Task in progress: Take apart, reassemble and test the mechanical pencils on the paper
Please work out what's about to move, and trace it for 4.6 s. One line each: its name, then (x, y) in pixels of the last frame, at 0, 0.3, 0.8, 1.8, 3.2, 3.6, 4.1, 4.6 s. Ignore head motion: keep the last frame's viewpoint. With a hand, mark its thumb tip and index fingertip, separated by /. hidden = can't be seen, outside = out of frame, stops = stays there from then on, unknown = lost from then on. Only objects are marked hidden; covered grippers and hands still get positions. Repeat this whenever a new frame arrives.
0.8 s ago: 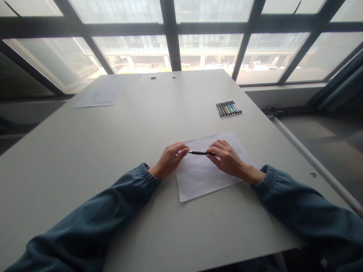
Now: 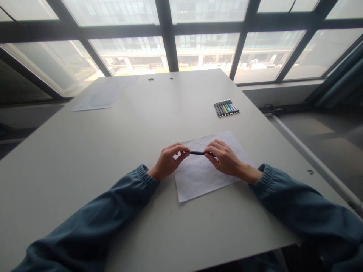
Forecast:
black mechanical pencil: (201, 153) (200, 151) (196, 148) (212, 141) (231, 129) (236, 145) (230, 148) (240, 144)
left hand: (190, 154)/(191, 153) (189, 152)/(189, 150) (186, 144)/(182, 156) (187, 149)/(188, 155) (193, 175)/(198, 152) (194, 178)/(198, 152) unknown
right hand: (206, 155)/(205, 155) (204, 153)/(203, 153) (203, 150)/(202, 152) (219, 126)/(209, 136) (242, 120)/(223, 126) (217, 145)/(220, 147) (213, 150)/(220, 153) (219, 143)/(224, 146)

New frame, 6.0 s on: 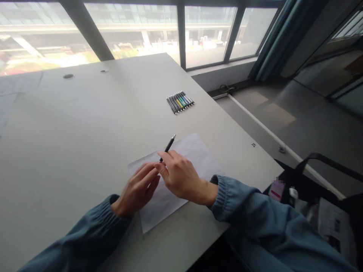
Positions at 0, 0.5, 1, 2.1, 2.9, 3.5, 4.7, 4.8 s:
black mechanical pencil: (166, 150) (150, 144) (197, 93) hidden hidden hidden hidden hidden
bunch of colored mechanical pencils: (180, 103) (180, 103) (180, 103) hidden (144, 122) (131, 153) (137, 152) (134, 154)
left hand: (158, 178)/(167, 168) (164, 180)/(170, 170) (163, 180)/(171, 170) (165, 179)/(171, 169) (154, 159)/(138, 135) (150, 154)/(144, 138) (155, 166)/(139, 140) (154, 166)/(138, 141)
right hand: (157, 165)/(157, 155) (154, 154)/(139, 147) (191, 94)/(196, 94) unknown

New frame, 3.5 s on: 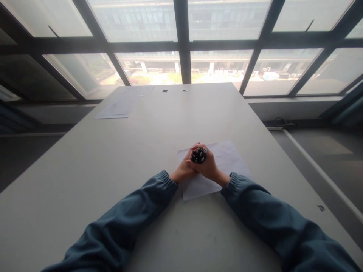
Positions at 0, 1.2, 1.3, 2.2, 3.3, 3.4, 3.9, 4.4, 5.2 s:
bunch of colored mechanical pencils: (199, 156) (205, 158) (203, 159) (124, 156) (130, 160) (131, 160) (134, 157) (132, 156) (125, 159)
white sheet of paper: (213, 168) (213, 168) (213, 168) (213, 168) (213, 168) (215, 169) (216, 162) stops
left hand: (205, 162)/(204, 147) (208, 174)/(204, 147) (208, 173)/(203, 148) (126, 165)/(124, 162) (137, 172)/(128, 152) (136, 170)/(126, 151) (142, 162)/(134, 150) (141, 164)/(136, 163) (146, 162)/(141, 167)
right hand: (187, 162)/(193, 151) (193, 159)/(199, 154) (191, 160)/(200, 153) (202, 173)/(200, 164) (202, 171)/(200, 163) (202, 171)/(200, 163) (202, 165)/(201, 158) (195, 182)/(192, 178) (194, 186)/(188, 181)

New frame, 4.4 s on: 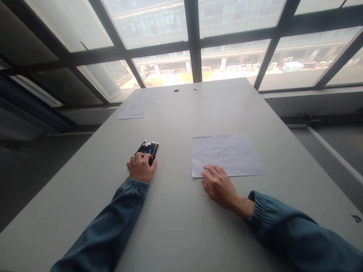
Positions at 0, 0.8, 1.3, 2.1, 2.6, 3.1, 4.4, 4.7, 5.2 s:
black mechanical pencil: (155, 153) (158, 153) (214, 153) (222, 150) (218, 152) (217, 148) stops
left hand: (155, 159)/(151, 158) (160, 158)/(155, 162) (211, 165)/(209, 169) (205, 165)/(208, 155) (204, 150)/(204, 148) stops
right hand: (205, 179)/(202, 174) (204, 183)/(198, 177) (214, 171)/(206, 156) (227, 152)/(224, 150) (223, 153)/(221, 150) (232, 147)/(231, 145) (232, 147)/(232, 147) stops

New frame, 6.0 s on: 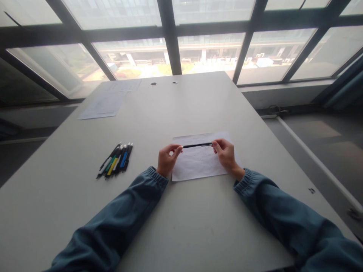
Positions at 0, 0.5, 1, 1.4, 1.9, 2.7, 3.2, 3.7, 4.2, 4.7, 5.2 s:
left hand: (182, 147)/(182, 148) (182, 147)/(182, 150) (182, 147)/(182, 152) (182, 147)/(182, 153) (181, 147)/(182, 154) (180, 146)/(181, 155) (180, 146)/(181, 155) (180, 146)/(181, 155) (180, 146)/(180, 157) (180, 146)/(177, 159) (180, 147)/(178, 160)

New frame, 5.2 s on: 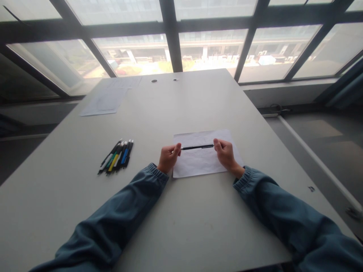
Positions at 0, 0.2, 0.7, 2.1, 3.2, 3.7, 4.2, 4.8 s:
left hand: (181, 144)/(178, 157) (181, 144)/(178, 158) (181, 144)/(178, 158) (186, 148)/(186, 146) (185, 150)/(187, 150) (185, 148)/(185, 147) (184, 148)/(183, 151) (183, 149)/(182, 157)
right hand: (215, 139)/(219, 151) (215, 139)/(220, 151) (216, 139)/(221, 151) (212, 140)/(216, 152) (212, 141)/(212, 147) (213, 140)/(213, 145) (209, 145)/(207, 143) (205, 153)/(201, 152)

